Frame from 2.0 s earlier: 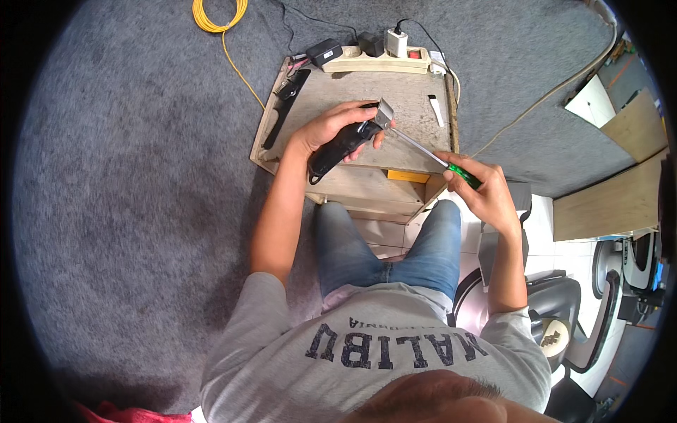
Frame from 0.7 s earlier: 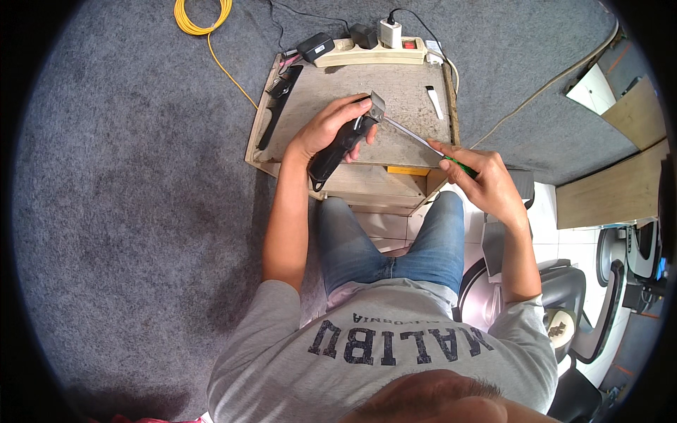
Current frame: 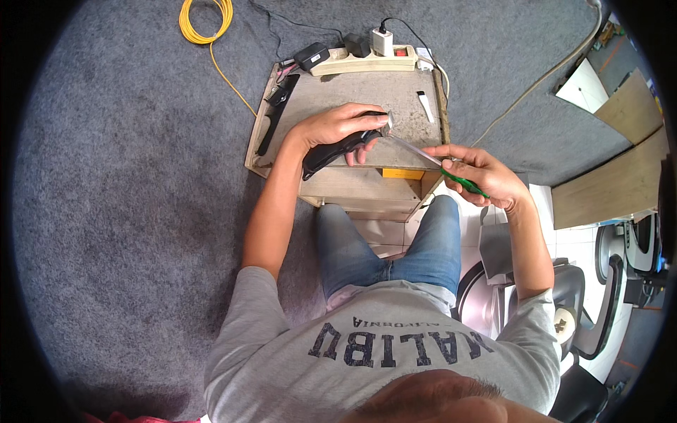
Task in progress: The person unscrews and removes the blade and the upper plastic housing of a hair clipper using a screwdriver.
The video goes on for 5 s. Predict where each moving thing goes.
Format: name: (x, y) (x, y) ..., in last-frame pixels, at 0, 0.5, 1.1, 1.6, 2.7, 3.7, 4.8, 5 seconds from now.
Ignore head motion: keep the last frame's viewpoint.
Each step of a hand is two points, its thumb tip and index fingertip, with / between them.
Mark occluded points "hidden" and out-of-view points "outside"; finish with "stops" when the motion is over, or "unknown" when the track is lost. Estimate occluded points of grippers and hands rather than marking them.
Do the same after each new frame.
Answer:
black hair clipper: (338, 148) (333, 146) (334, 138) stops
green-handled screwdriver: (438, 166) (432, 150) (429, 138) (427, 138) (425, 137) (433, 136) (423, 134) (424, 136)
large silver clipper blade: (388, 124) (382, 118) (379, 109) (377, 110) (374, 109) stops
left hand: (385, 118)/(389, 130) (382, 114)/(384, 134) (376, 101)/(374, 126) (375, 102)/(380, 120) (370, 104)/(378, 121) (367, 99)/(376, 117) (366, 98)/(369, 118) (368, 99)/(369, 119)
right hand: (444, 164)/(425, 154) (432, 159)/(420, 143) (443, 148)/(440, 122) (438, 151)/(435, 121) (437, 150)/(441, 138) (446, 150)/(447, 135) (431, 149)/(429, 131) (433, 151)/(428, 136)

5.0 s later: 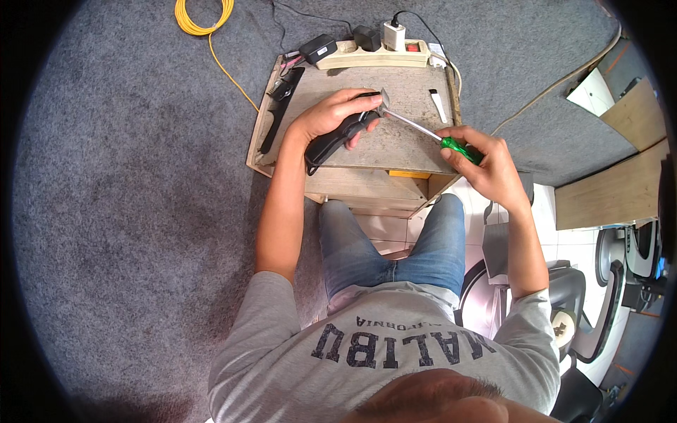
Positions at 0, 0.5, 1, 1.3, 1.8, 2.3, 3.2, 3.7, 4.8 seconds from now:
large silver clipper blade: (384, 102) (385, 103) (384, 101) (381, 99) (381, 99) (375, 106) stops
left hand: (380, 96)/(379, 117) (383, 98)/(387, 119) (382, 99)/(379, 119) (377, 97)/(380, 115) (377, 85)/(394, 105) (380, 92)/(385, 113) stops
right hand: (446, 154)/(441, 137) (440, 146)/(429, 125) (450, 139)/(439, 111) (454, 139)/(446, 111) (447, 141)/(441, 119) (449, 142)/(436, 124) (448, 146)/(441, 121) (444, 141)/(455, 134) (444, 141)/(454, 128)

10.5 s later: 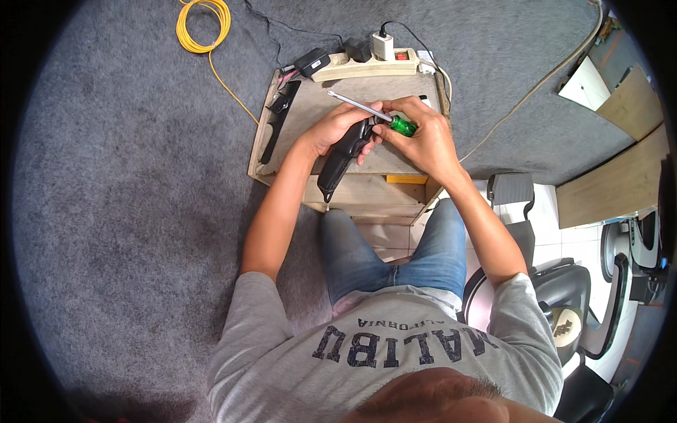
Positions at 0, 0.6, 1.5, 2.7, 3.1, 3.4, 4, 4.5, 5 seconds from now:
black hair clipper: (344, 154) (342, 153) (336, 153) (347, 159) (347, 158) (344, 157) (339, 156) (337, 157) (340, 168)
green-handled screwdriver: (385, 116) (408, 94) (397, 99) (373, 99) (380, 97) (396, 86) (390, 92) (395, 94) (385, 100)
large silver clipper blade: hidden (393, 104) (392, 117) hidden hidden (392, 121) stops
small dark cutter blade: hidden (376, 116) (359, 111) (366, 112) (370, 111) (386, 102) (383, 113) stops
left hand: (376, 103)/(384, 125) (377, 102)/(387, 129) (347, 100)/(365, 115) (356, 104)/(362, 119) (355, 103)/(363, 116) (340, 95)/(361, 113) (333, 92)/(357, 119) (333, 94)/(359, 118) (356, 117)/(370, 137)
right hand: (379, 131)/(385, 107) (402, 112)/(407, 112) (403, 116)/(408, 110) (373, 121)/(381, 123) (381, 116)/(389, 115) (396, 102)/(404, 98) (393, 106)/(402, 102) (406, 100)/(407, 88) (402, 107)/(396, 94)

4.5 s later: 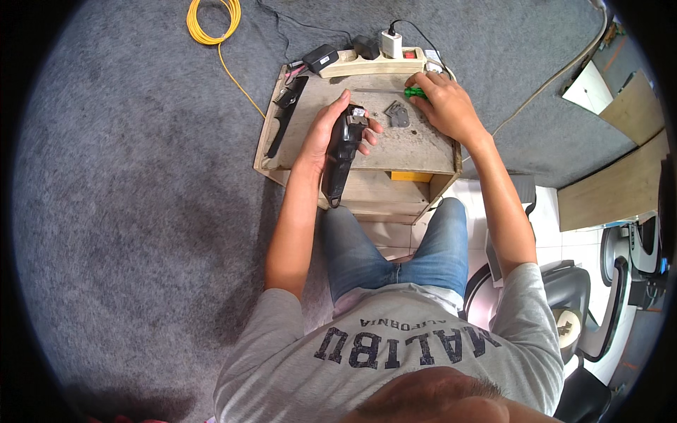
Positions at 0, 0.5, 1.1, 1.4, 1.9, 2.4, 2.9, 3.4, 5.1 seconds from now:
black hair clipper: (344, 152) (347, 163) (355, 166) stops
left hand: (341, 89)/(366, 114) (365, 112)/(377, 133) (379, 111)/(387, 132) (381, 117)/(389, 136) (385, 120)/(392, 137) (381, 116)/(388, 135) (383, 116)/(390, 135) (382, 114)/(392, 134) (381, 108)/(387, 132)
right hand: (413, 98)/(414, 86) (409, 104)/(403, 92) (390, 139)/(392, 125) (389, 143)/(389, 131) (393, 141)/(390, 131) (390, 138)/(390, 127) (392, 138)/(393, 127) (388, 132)/(393, 129) (390, 128)/(392, 123)

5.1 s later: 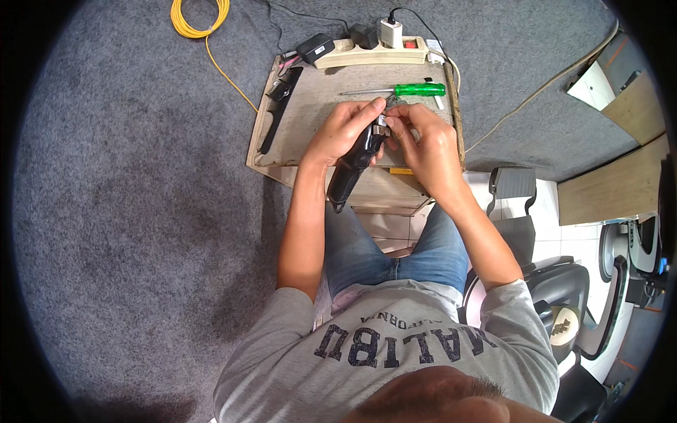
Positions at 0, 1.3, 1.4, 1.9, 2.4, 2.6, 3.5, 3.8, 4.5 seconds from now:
black hair clipper: (354, 162) (358, 161) (356, 161) (354, 160) (353, 161) (352, 161) (356, 139) (376, 133) (340, 143)
left hand: (381, 101)/(387, 125) (391, 100)/(389, 130) (385, 98)/(388, 129) (375, 99)/(389, 128) (376, 99)/(387, 128) (375, 100)/(386, 130) (319, 75)/(366, 93) (328, 78)/(382, 83) (358, 91)/(377, 111)
right hand: (390, 122)/(392, 117) (395, 124)/(401, 125) (394, 124)/(400, 126) (393, 128)/(391, 113) (388, 129)/(390, 118) (388, 132)/(387, 117) (360, 152)/(382, 147) (370, 149)/(390, 151) (417, 100)/(412, 86)

